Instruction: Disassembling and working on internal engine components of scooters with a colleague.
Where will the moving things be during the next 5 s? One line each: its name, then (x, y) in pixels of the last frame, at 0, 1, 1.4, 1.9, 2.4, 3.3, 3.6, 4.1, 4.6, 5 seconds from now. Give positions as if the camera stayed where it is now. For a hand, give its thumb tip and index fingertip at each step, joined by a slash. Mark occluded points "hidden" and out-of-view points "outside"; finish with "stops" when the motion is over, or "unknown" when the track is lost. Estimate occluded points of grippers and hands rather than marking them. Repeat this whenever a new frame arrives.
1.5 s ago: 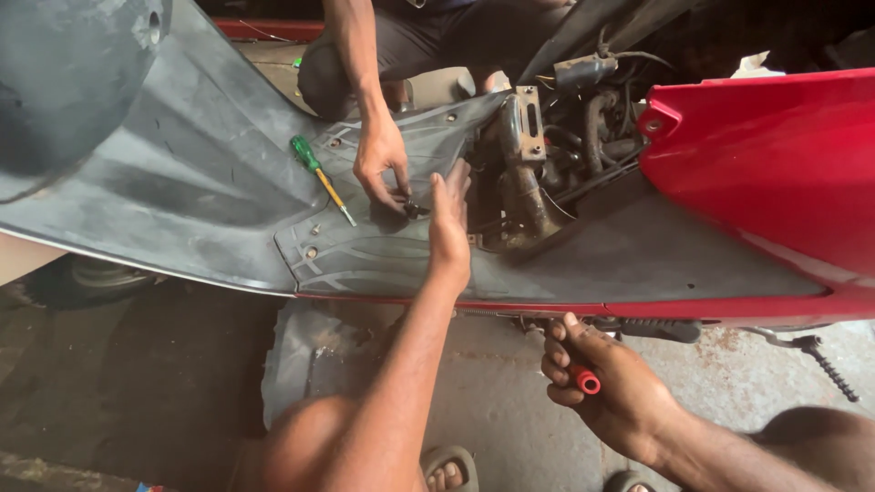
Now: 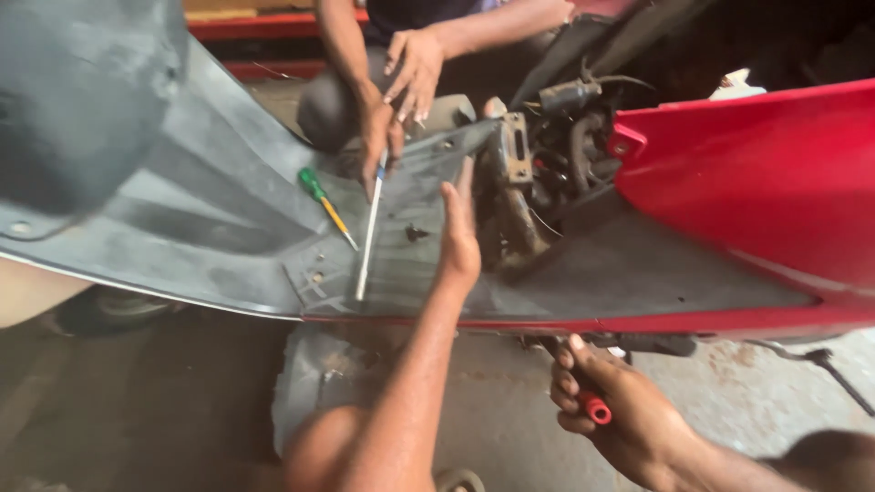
left hand: (441, 189)/(467, 159) (433, 195)/(465, 175) (420, 197)/(460, 177) (414, 202)/(468, 178) (402, 198)/(470, 176) (438, 187)/(472, 155) (438, 189)/(468, 156) (425, 184)/(455, 153) stops

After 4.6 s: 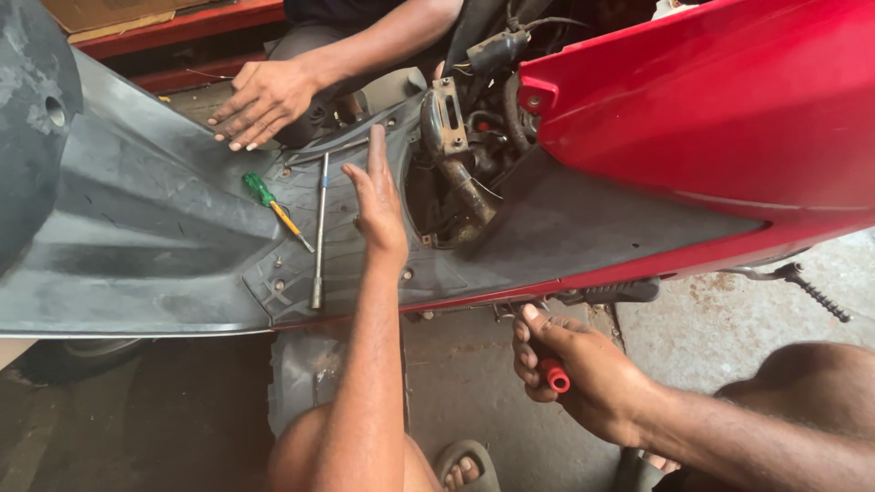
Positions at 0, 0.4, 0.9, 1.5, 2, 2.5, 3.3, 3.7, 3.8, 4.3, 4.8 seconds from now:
left hand: (346, 166)/(378, 127) (346, 166)/(376, 125) (355, 173)/(385, 131) (345, 173)/(380, 129) (343, 175)/(379, 129) (342, 174)/(378, 127) (345, 170)/(383, 123) (353, 170)/(390, 124) (354, 171)/(390, 125) (360, 170)/(395, 126) (367, 166)/(397, 130)
right hand: (531, 310)/(528, 342) (529, 311)/(525, 343) (495, 338)/(520, 379) (501, 334)/(548, 370) (493, 348)/(538, 373) (473, 376)/(534, 381) (473, 378)/(531, 384) (479, 378)/(528, 378) (481, 375)/(534, 379) (488, 363)/(531, 376) (497, 359)/(538, 366)

